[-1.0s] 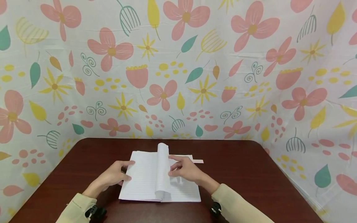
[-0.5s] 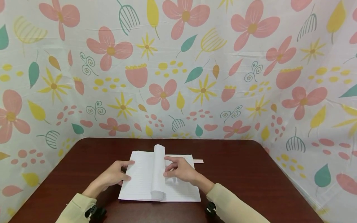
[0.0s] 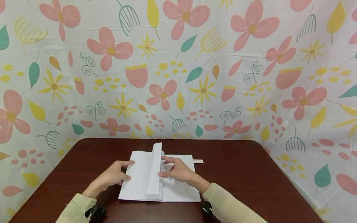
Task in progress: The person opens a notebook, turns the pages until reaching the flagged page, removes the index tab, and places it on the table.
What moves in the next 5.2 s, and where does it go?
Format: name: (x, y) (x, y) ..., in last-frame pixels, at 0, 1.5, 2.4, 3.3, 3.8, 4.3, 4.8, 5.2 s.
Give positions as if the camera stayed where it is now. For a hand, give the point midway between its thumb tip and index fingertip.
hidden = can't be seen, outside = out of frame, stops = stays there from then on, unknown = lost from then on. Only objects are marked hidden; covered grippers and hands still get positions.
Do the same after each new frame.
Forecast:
left hand: (139, 171) (139, 163) (138, 169) stops
right hand: (165, 166) (163, 173) (168, 173) (188, 173) (199, 176) stops

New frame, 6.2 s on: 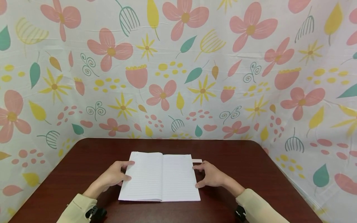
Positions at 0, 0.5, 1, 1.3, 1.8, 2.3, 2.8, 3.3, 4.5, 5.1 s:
right hand: (200, 178) (199, 178) (198, 177) (196, 176) (197, 174) (199, 169) (197, 164) (194, 158) (179, 165) (171, 165)

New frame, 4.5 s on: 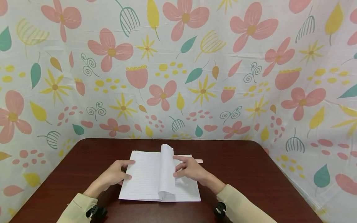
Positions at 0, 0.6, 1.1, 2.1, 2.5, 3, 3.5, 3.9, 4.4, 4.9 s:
right hand: (179, 165) (171, 165) (165, 167) (161, 172) (161, 173) (166, 173) (185, 174) (198, 177) (200, 180) (200, 180)

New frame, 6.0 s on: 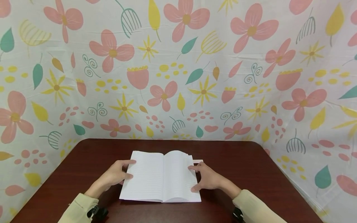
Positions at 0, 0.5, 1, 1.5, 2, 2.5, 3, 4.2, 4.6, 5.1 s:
right hand: (195, 179) (192, 177) (184, 174) (183, 170) (180, 169) (176, 169) (171, 170) (163, 169) (160, 170) (159, 172)

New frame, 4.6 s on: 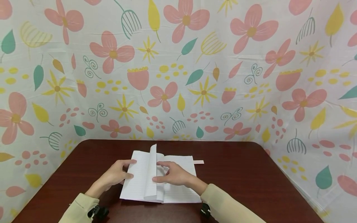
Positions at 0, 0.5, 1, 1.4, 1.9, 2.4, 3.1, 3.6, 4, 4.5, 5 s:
right hand: (161, 171) (159, 173) (160, 174) (161, 175) (178, 175) (197, 182) (199, 183) (196, 183) (191, 182) (185, 180) (180, 175)

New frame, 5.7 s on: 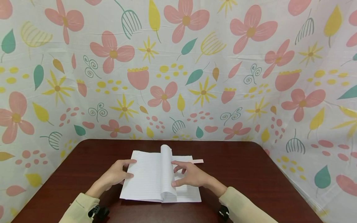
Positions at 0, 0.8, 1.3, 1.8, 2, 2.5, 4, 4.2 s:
right hand: (177, 173) (171, 174) (164, 174) (161, 169) (159, 173) (157, 175) (183, 178) (193, 171)

